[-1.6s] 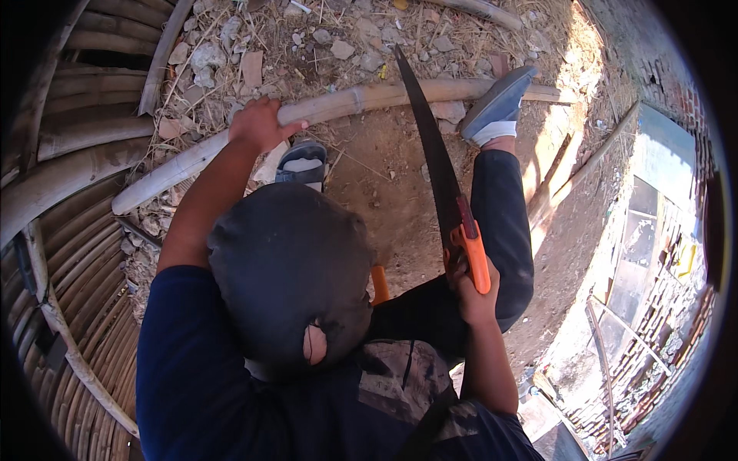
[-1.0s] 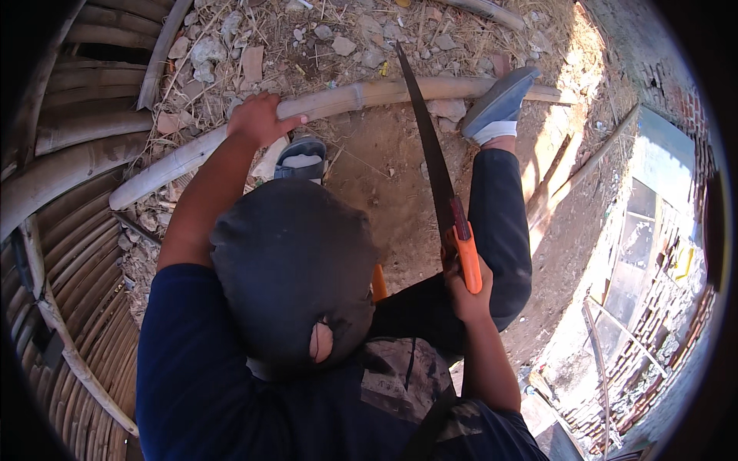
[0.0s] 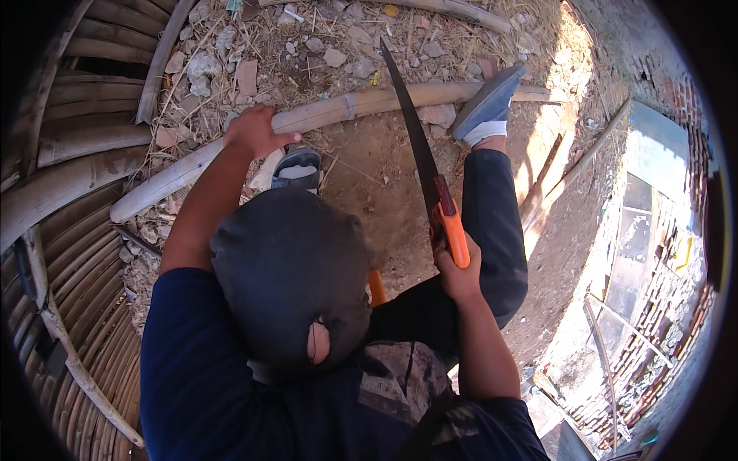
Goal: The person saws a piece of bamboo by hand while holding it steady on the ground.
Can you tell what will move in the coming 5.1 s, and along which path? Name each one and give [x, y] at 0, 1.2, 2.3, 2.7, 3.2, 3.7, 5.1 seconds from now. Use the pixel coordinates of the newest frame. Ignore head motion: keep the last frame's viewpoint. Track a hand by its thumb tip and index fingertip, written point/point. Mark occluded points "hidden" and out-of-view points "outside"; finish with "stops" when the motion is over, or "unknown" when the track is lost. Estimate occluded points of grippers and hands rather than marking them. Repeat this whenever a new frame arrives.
hand saw with orange handle: [424, 164] [423, 174] [454, 206] [462, 208] [440, 211] [448, 222] [444, 204]
long bamboo pole: [346, 106] [348, 106] [353, 109] [350, 120] [348, 120] [348, 123] [348, 127]
left hand: [299, 135]/[274, 112] [297, 138]/[275, 117] [278, 146]/[277, 120] [279, 159]/[275, 134] [291, 159]/[271, 134] [297, 162]/[276, 134] [292, 165]/[273, 139]
right hand: [442, 249]/[441, 241] [434, 251]/[432, 248] [464, 318]/[469, 311] [471, 328]/[475, 320] [462, 310]/[464, 303] [472, 323]/[475, 317] [471, 301]/[472, 298]

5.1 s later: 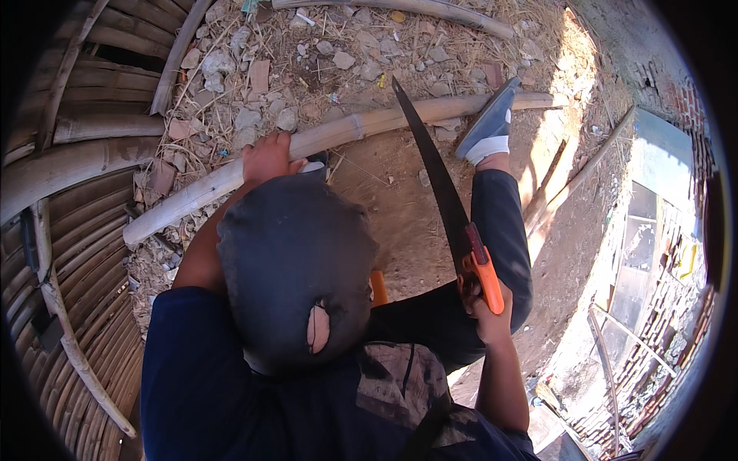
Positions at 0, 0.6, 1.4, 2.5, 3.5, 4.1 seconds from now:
hand saw with orange handle: [447, 199] [426, 150] [440, 193] [456, 178] [447, 191] [445, 197]
left hand: [301, 161]/[284, 135] [306, 163]/[291, 137] [303, 166]/[287, 139] [285, 162]/[272, 141] [271, 160]/[255, 133] [276, 156]/[273, 126]
right hand: [473, 296]/[475, 293] [446, 226]/[444, 226] [462, 282]/[461, 280] [470, 283]/[473, 274] [459, 285]/[462, 280] [464, 295]/[466, 287]

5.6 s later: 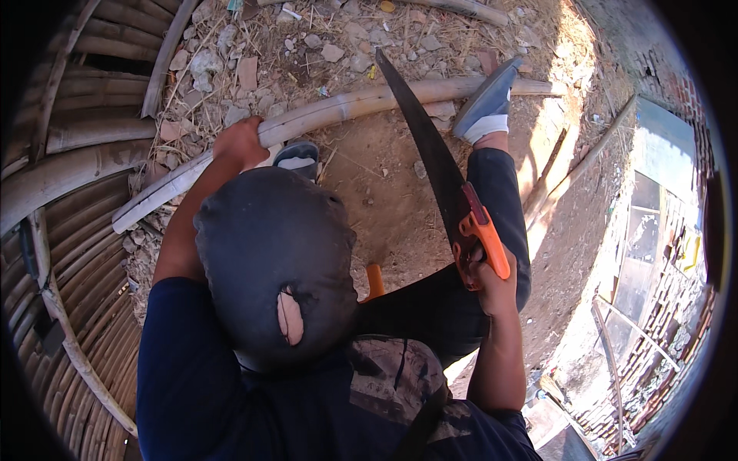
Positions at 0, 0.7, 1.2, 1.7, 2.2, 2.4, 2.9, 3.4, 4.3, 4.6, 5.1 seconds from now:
hand saw with orange handle: [443, 173] [428, 157] [427, 156] [426, 163] [428, 170] [436, 182] [443, 180] [438, 173] [418, 151] [428, 165] [424, 163]
right hand: [475, 266]/[478, 261] [456, 244]/[459, 241] [474, 247]/[487, 202] [450, 252]/[468, 217] [452, 260]/[461, 234] [464, 276]/[470, 253] [476, 276]/[480, 248] [474, 267]/[476, 236] [437, 242]/[438, 213] [450, 253]/[454, 224] [443, 252]/[446, 226]

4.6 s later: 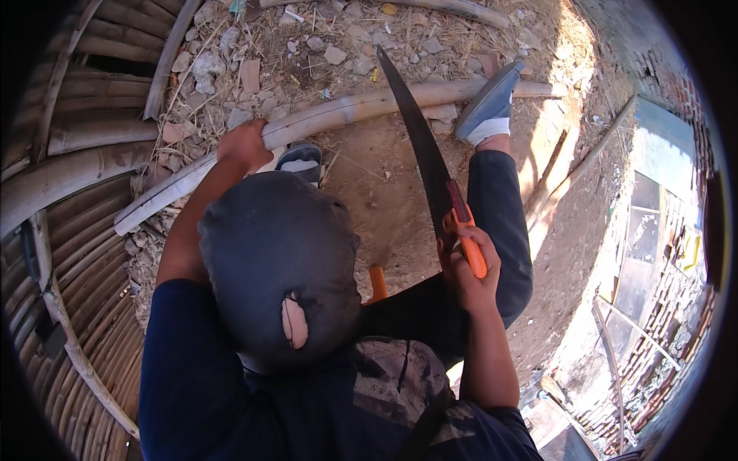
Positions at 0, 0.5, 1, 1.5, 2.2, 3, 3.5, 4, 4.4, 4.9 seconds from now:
hand saw with orange handle: [431, 168] [427, 166] [420, 159] [428, 163] [416, 141] [420, 154] [433, 168] [431, 186] [432, 188] [431, 176]
right hand: [454, 254]/[457, 226] [447, 254]/[449, 229] [438, 249]/[438, 224] [449, 248]/[449, 222] [432, 225]/[431, 197] [437, 241]/[439, 217] [447, 261]/[449, 235] [456, 283]/[459, 258] [454, 284]/[458, 260] [454, 260]/[454, 234]

